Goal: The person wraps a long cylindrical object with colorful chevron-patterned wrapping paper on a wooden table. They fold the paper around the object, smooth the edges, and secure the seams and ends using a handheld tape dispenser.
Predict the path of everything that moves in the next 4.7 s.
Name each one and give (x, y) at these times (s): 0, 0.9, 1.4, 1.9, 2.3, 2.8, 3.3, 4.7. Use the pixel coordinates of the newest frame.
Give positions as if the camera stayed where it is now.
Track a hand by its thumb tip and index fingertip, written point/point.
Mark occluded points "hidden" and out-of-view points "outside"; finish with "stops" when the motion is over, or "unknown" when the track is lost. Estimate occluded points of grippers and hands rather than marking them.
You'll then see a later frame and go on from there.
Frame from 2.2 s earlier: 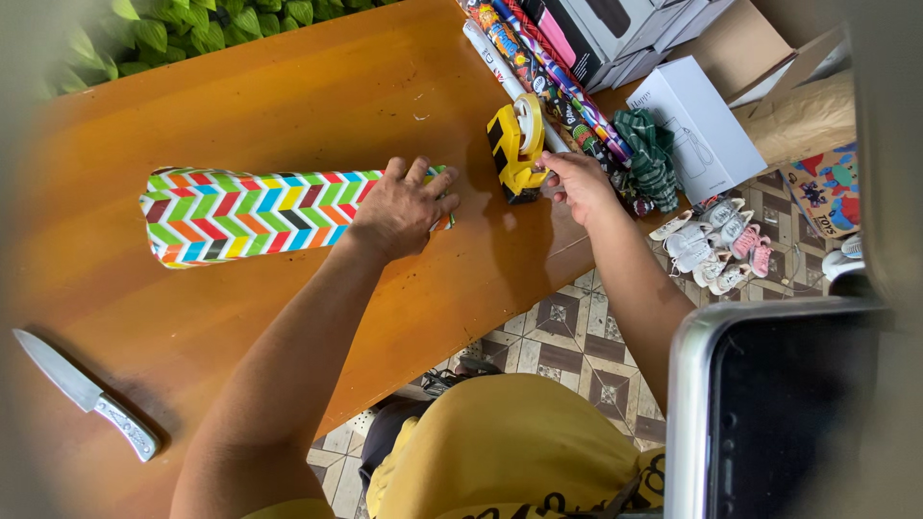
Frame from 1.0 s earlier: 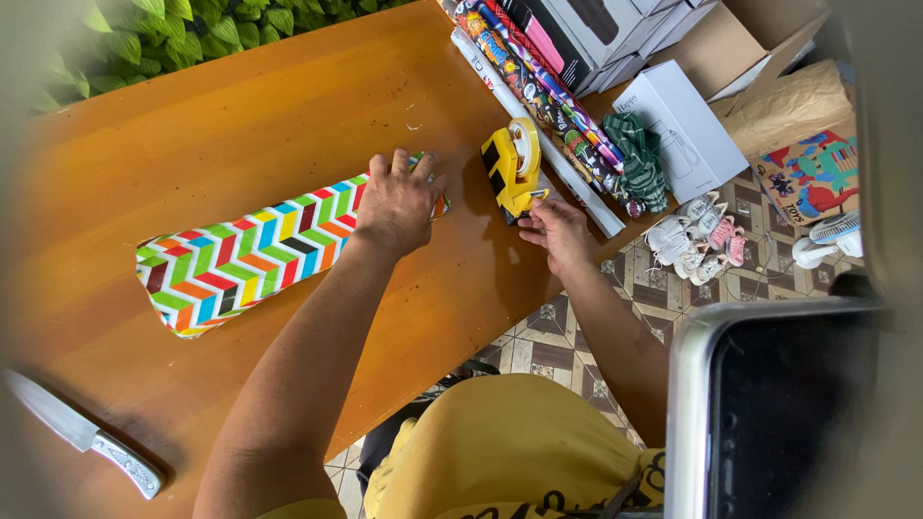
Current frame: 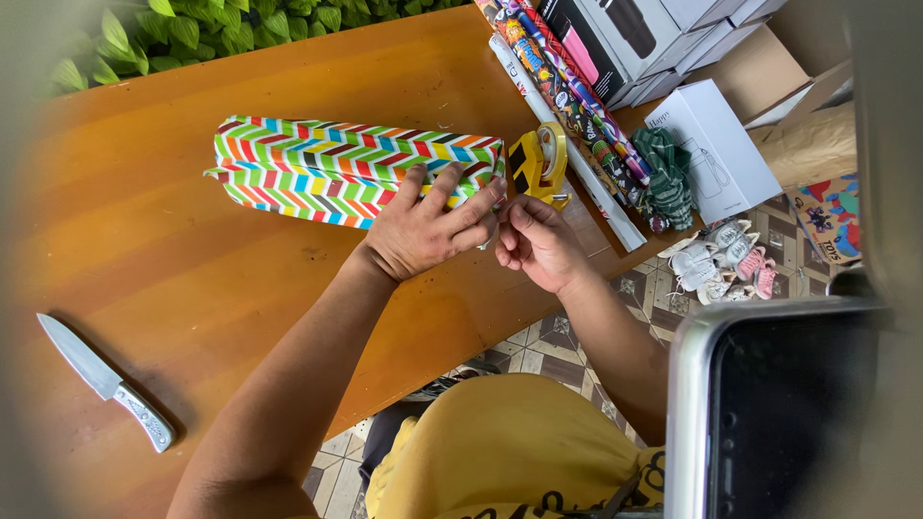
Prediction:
chevron-paper wrapped package: (356, 176) (362, 162) (371, 194) (379, 192) (370, 203) (344, 229) (333, 260) (433, 299)
left hand: (475, 220)/(486, 209) (490, 230)/(516, 222) (488, 227)/(511, 201) (505, 209)/(515, 157) (497, 213)/(507, 162) (477, 201)/(488, 139) (457, 204)/(432, 135) (469, 224)/(416, 168)
right hand: (522, 205)/(511, 219) (511, 223)/(511, 245) (523, 215)/(524, 191) (514, 210)/(534, 155) (500, 218)/(523, 157) (480, 210)/(504, 136) (477, 175)/(468, 146) (494, 176)/(468, 159)

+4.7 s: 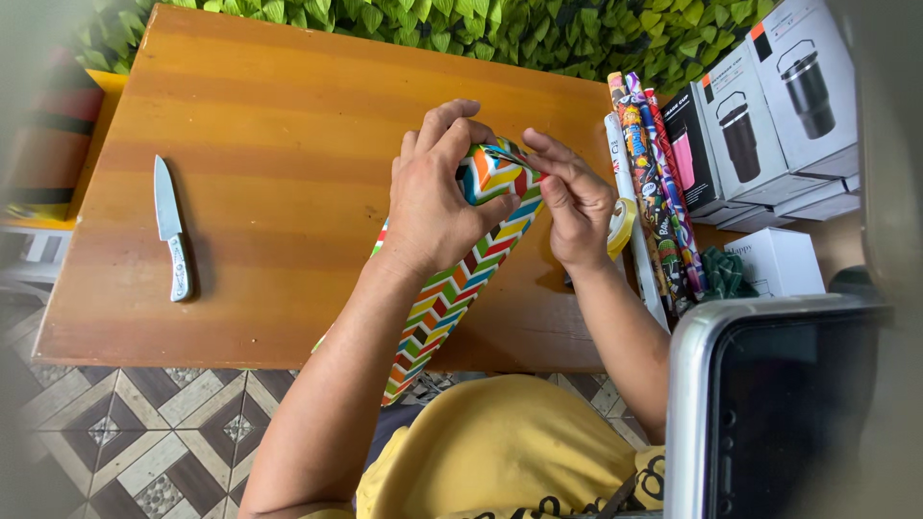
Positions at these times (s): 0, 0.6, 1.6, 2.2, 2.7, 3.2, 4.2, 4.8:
chevron-paper wrapped package: (450, 259) (433, 233) (438, 196) (432, 115) (412, 77) (402, 54) (423, 61) (412, 85)
left hand: (508, 205)/(486, 140) (501, 179)/(485, 110) (518, 148)/(506, 78) (541, 115)/(541, 44) (516, 79)/(516, 13) (499, 67)/(507, 3) (510, 56)/outside (502, 69)/(495, 7)
right hand: (544, 178)/(528, 159) (532, 157)/(523, 138) (542, 130)/(536, 100) (549, 95)/(556, 52) (534, 65)/(552, 6) (518, 71)/outside (534, 35)/outside (511, 57)/(528, 13)

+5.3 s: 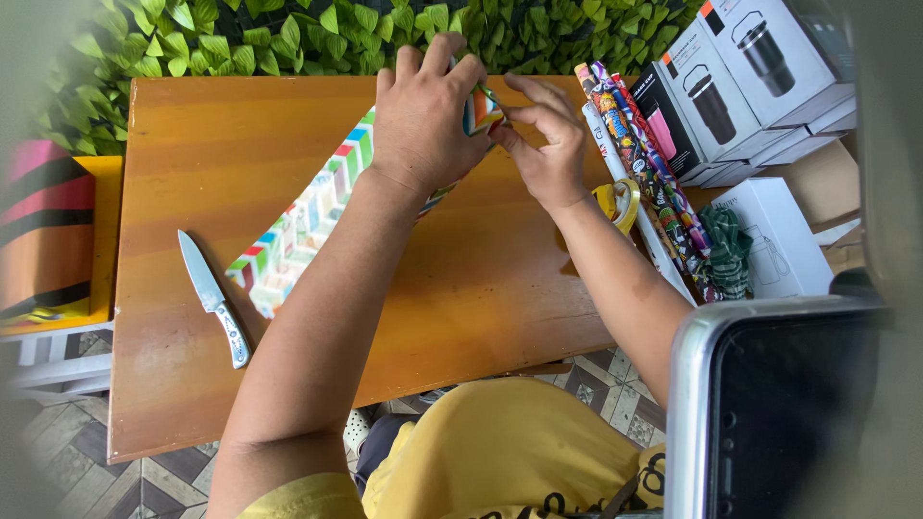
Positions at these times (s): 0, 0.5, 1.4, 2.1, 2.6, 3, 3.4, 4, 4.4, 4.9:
chevron-paper wrapped package: (363, 195) (359, 241) (490, 219) (459, 87) (445, 125) (401, 132) (400, 181) (387, 184) stops
left hand: (486, 138)/(474, 77) (480, 191)/(469, 142) (492, 120)/(491, 93) (496, 121)/(502, 13) (492, 170)/(514, 86) (485, 176)/(529, 142) (477, 243)/(513, 203) (488, 246)/(513, 204) stops
right hand: (493, 128)/(503, 95) (482, 184)/(482, 158) (529, 162)/(530, 65) (520, 97)/(547, 37) (525, 159)/(558, 100) (655, 216)/(652, 214) (610, 236)/(603, 241) (609, 241)/(605, 245) (622, 246)/(614, 249) (609, 262)/(607, 265)

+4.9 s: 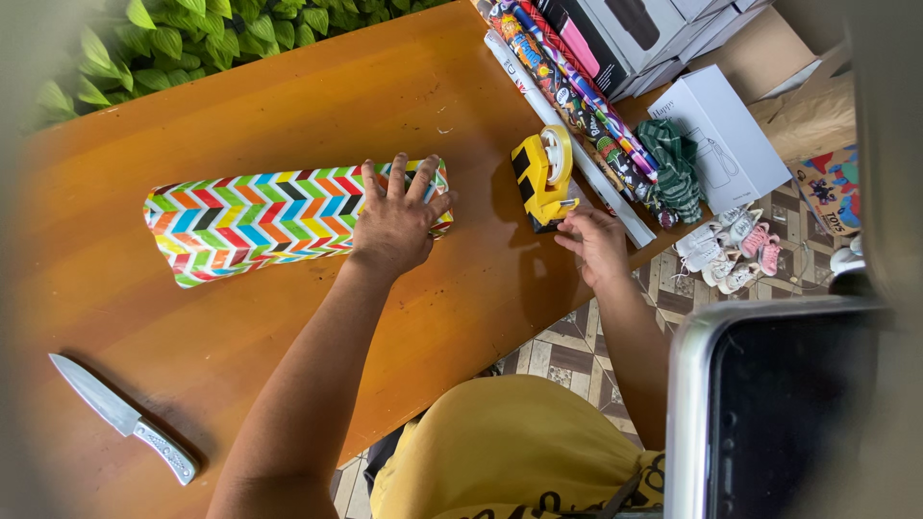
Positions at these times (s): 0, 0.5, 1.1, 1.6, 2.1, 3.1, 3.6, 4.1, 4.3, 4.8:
chevron-paper wrapped package: (296, 219) (297, 224) (377, 163) (368, 165) (360, 174) (358, 186) (354, 189) (355, 188) (359, 193) (365, 203)
left hand: (431, 241)/(447, 196) (424, 235)/(454, 193) (443, 218)/(495, 163) (444, 218)/(493, 162) (443, 226)/(488, 180) (435, 236)/(484, 176) (440, 240)/(491, 193) (443, 248)/(491, 215) (442, 259)/(491, 225) (455, 254)/(505, 206)
right hand: (572, 214)/(571, 217) (566, 218)/(565, 221) (564, 214)/(564, 216) (575, 218)/(569, 218) (511, 191)/(508, 198) (522, 196)/(517, 206) (502, 200)/(503, 214) (499, 207)/(505, 222) (499, 213)/(510, 231) (511, 214)/(494, 203)

